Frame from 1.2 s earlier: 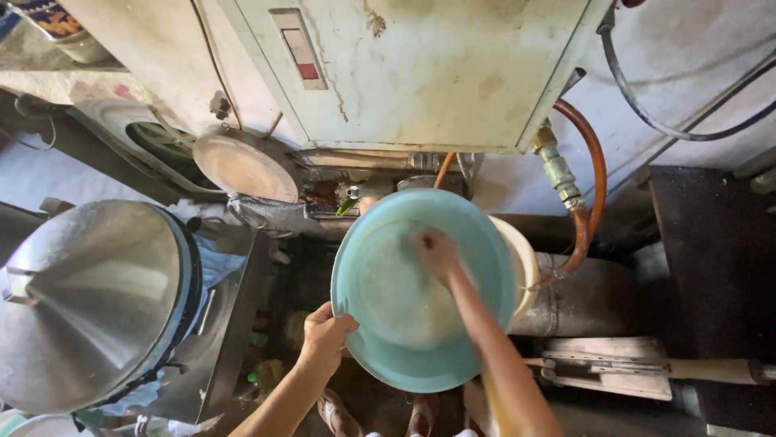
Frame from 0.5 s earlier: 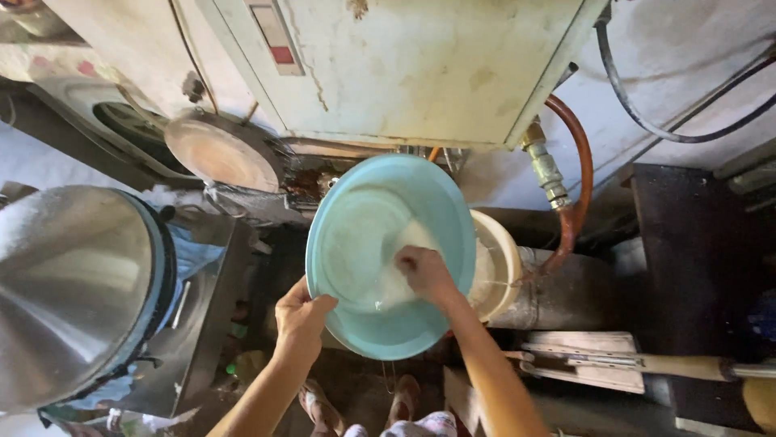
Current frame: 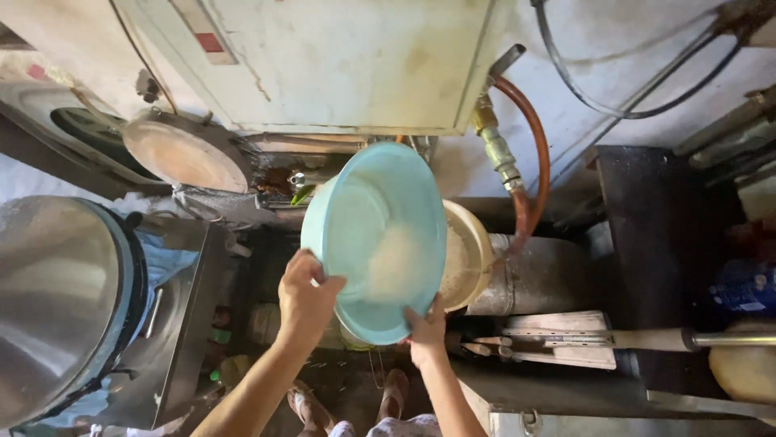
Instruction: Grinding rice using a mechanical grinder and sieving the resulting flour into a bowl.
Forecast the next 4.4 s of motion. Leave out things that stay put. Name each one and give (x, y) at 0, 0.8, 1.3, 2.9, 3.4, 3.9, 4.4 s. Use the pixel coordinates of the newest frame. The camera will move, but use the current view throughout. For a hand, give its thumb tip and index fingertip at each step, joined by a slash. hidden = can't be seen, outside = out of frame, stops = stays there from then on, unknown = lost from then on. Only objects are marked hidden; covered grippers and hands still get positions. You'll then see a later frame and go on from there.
light blue plastic basin: (376, 243) (390, 231) (407, 231) (310, 320) (385, 270) (421, 251) (423, 247)
orange rubber hose: (541, 176) (541, 176) (541, 176) (561, 190) (545, 178) (553, 178) (545, 176)
left hand: (338, 285)/(312, 287) (389, 242)/(373, 239) (458, 270)/(454, 249) (271, 410)/(267, 390) (357, 298)/(334, 321) (429, 253)/(419, 252) (449, 245)/(441, 243)
right hand: (406, 306)/(430, 286) (402, 304)/(408, 292) (397, 341)/(402, 333) (495, 251)/(513, 249) (449, 275)/(463, 272) (464, 253)/(473, 256) (472, 251)/(478, 256)

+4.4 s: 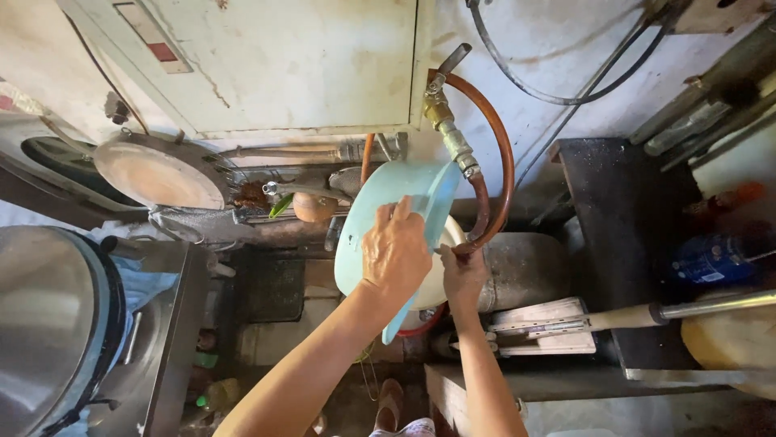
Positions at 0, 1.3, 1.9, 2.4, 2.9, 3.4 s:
light blue plastic basin: (394, 243) (392, 237) (377, 243) (376, 244) (373, 244) (360, 250)
left hand: (419, 239)/(411, 238) (425, 249)/(425, 244) (419, 247)/(418, 238) (416, 248)/(414, 234) (415, 246)/(413, 231) (341, 267)/(336, 269)
right hand: (446, 246)/(453, 251) (435, 254)/(437, 260) (443, 246)/(438, 260) (441, 248)/(440, 259) (441, 252)/(445, 256) (445, 263)/(452, 266)

